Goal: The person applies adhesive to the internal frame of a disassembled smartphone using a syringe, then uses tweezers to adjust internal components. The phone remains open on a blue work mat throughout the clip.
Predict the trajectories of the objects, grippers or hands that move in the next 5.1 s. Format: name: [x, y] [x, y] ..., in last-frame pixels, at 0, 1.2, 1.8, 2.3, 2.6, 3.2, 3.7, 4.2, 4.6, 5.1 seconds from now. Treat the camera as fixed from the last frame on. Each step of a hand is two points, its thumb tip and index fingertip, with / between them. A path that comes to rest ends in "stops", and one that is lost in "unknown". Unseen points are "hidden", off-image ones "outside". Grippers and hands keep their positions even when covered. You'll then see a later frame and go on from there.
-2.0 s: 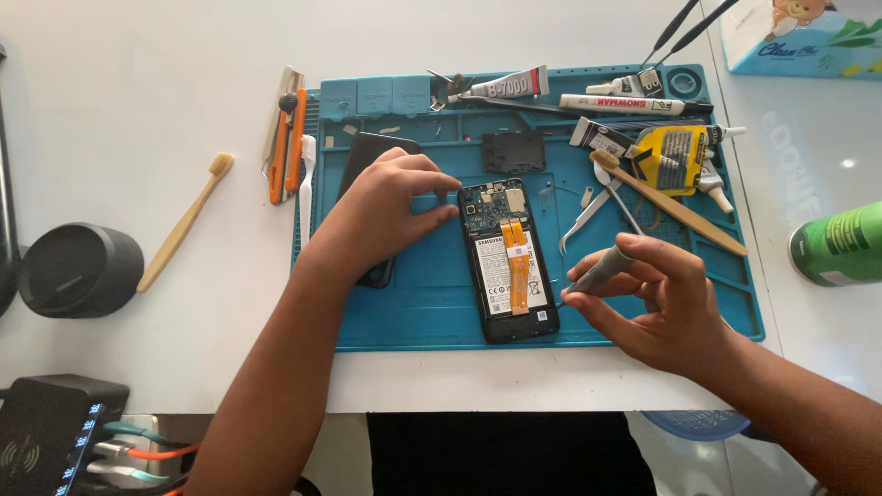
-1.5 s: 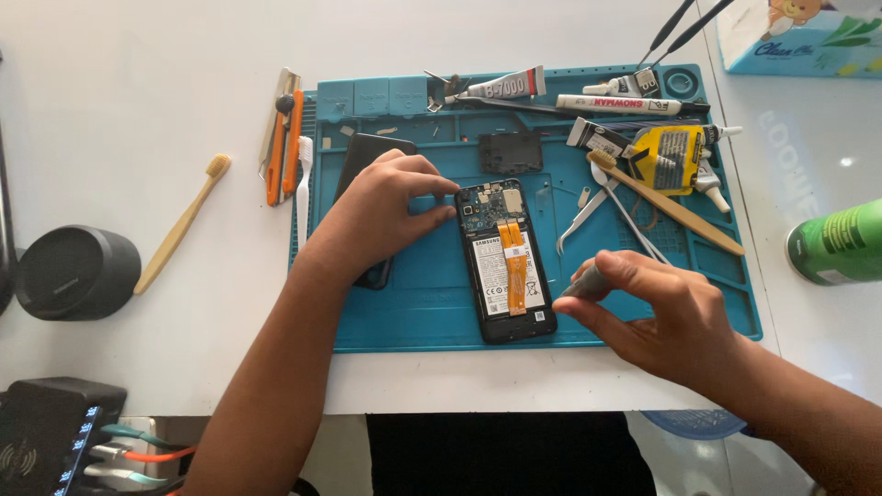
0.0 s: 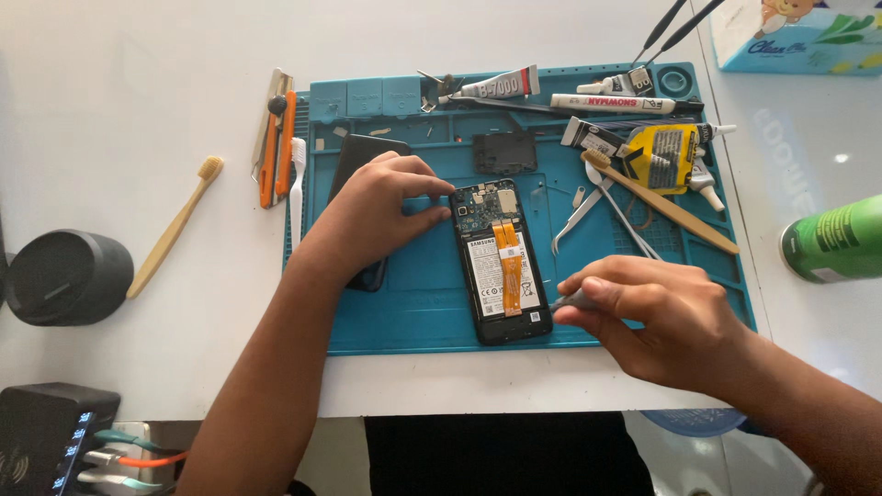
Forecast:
right hand: [563, 329]/[585, 287] [572, 336]/[583, 277] [565, 319]/[592, 266] [575, 321]/[587, 272] [574, 322]/[595, 271] [558, 322]/[588, 260] [573, 314]/[592, 267] [564, 319]/[589, 263] [590, 302]/[595, 267] [591, 306]/[603, 267]

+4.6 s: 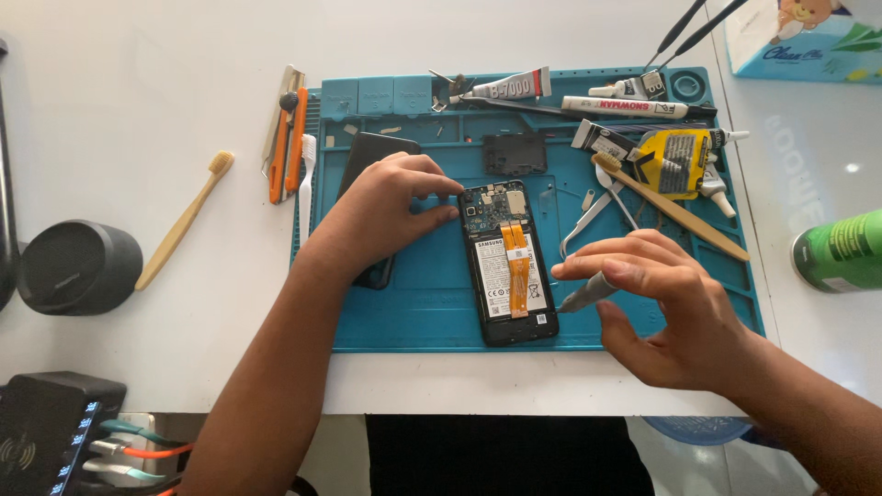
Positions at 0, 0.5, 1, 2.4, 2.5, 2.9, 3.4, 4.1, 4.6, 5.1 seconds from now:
gray precision screwdriver: [587, 292] [590, 294] [594, 290] [604, 311] [603, 311] [592, 320] [583, 320] stops
right hand: [598, 305]/[607, 270] [600, 310]/[615, 270] [583, 324]/[622, 268] [597, 343]/[636, 289] [597, 344]/[632, 288] [582, 355]/[616, 299] [572, 353]/[599, 298] [570, 368]/[600, 295] [576, 338]/[593, 290] [568, 358]/[592, 295]

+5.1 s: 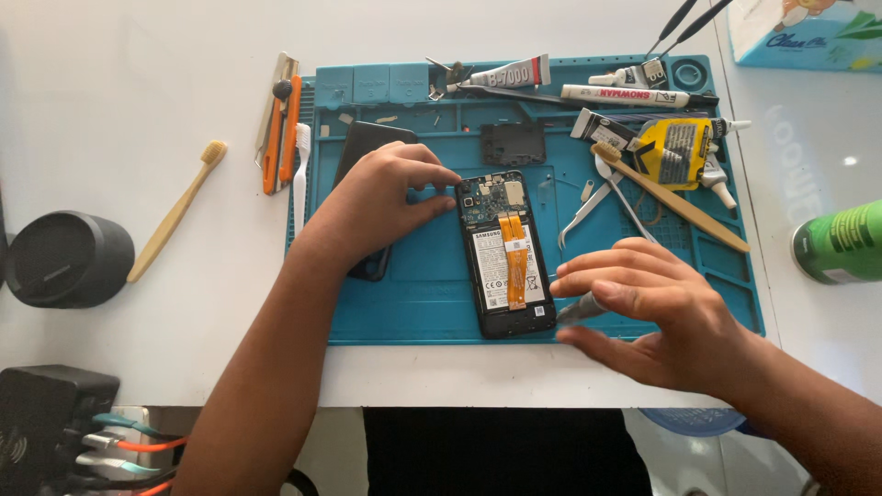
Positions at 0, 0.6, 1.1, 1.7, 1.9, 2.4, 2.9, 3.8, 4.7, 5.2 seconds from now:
gray precision screwdriver: [582, 309] [586, 304] [588, 307] [586, 304] [586, 305] [569, 293] [565, 294] [549, 305] stops
right hand: [566, 349]/[591, 286] [574, 331]/[604, 281] [571, 335]/[598, 283] [589, 327]/[608, 277] [577, 346]/[603, 280] [566, 328]/[591, 265] [563, 331]/[586, 268] [562, 320]/[551, 283] [537, 337]/[549, 286] [534, 351]/[555, 287]

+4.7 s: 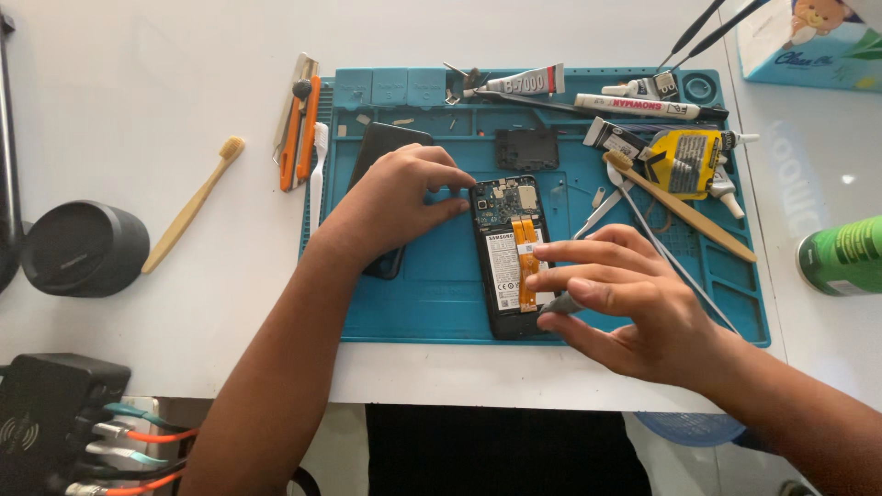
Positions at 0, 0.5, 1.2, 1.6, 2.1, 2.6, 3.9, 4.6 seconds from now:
gray precision screwdriver: [561, 304] [560, 305] [567, 304] [568, 306] [569, 304] [573, 298] [580, 315] [565, 324]
right hand: [550, 337]/[569, 286] [547, 352]/[575, 287] [586, 312]/[587, 288] [551, 341]/[583, 287] [592, 313]/[587, 283] [568, 333]/[593, 277] [579, 351]/[605, 293] [561, 357]/[571, 303]

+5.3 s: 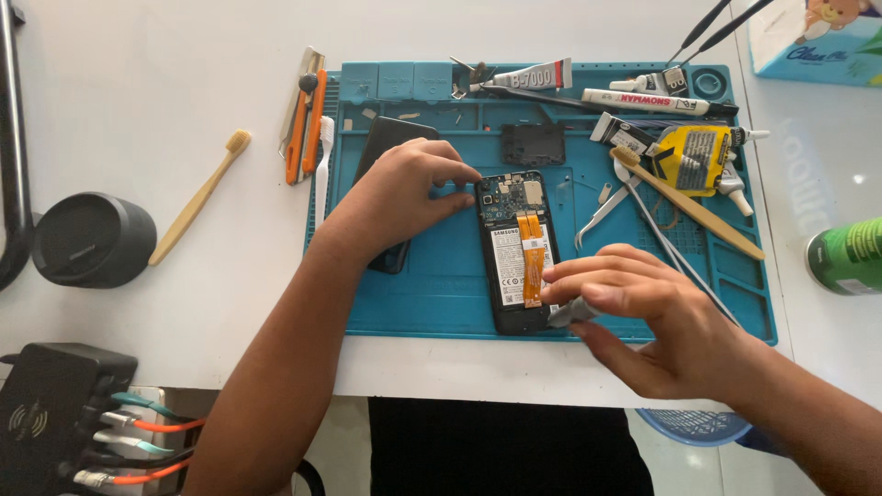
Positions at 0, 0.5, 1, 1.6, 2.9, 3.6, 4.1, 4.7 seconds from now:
gray precision screwdriver: [572, 313] [571, 306] [571, 311] [574, 308] [578, 301] [570, 304] [565, 312] [542, 319]
right hand: [579, 334]/[585, 289] [571, 334]/[586, 286] [559, 349]/[584, 286] [560, 343]/[588, 284] [573, 324]/[594, 279] [568, 335]/[599, 283] [564, 350]/[585, 293] [544, 331]/[540, 300]

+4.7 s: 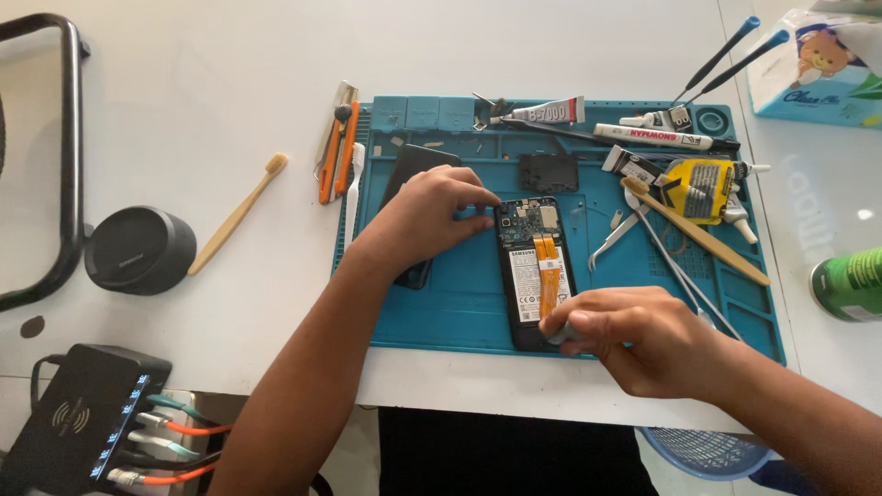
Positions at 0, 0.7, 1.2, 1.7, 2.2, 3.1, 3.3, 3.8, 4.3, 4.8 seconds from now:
gray precision screwdriver: [562, 332] [567, 330] [571, 326] [571, 324] [570, 331] [571, 331] [570, 331] [575, 327] [538, 328] [446, 387]
right hand: [564, 345]/[562, 313] [560, 370]/[570, 310] [557, 359]/[569, 304] [572, 345]/[579, 305] [550, 373]/[567, 311] [557, 360]/[572, 314] [563, 366]/[577, 310] [605, 338]/[595, 305] [577, 336]/[577, 312] [501, 387]/[472, 364]

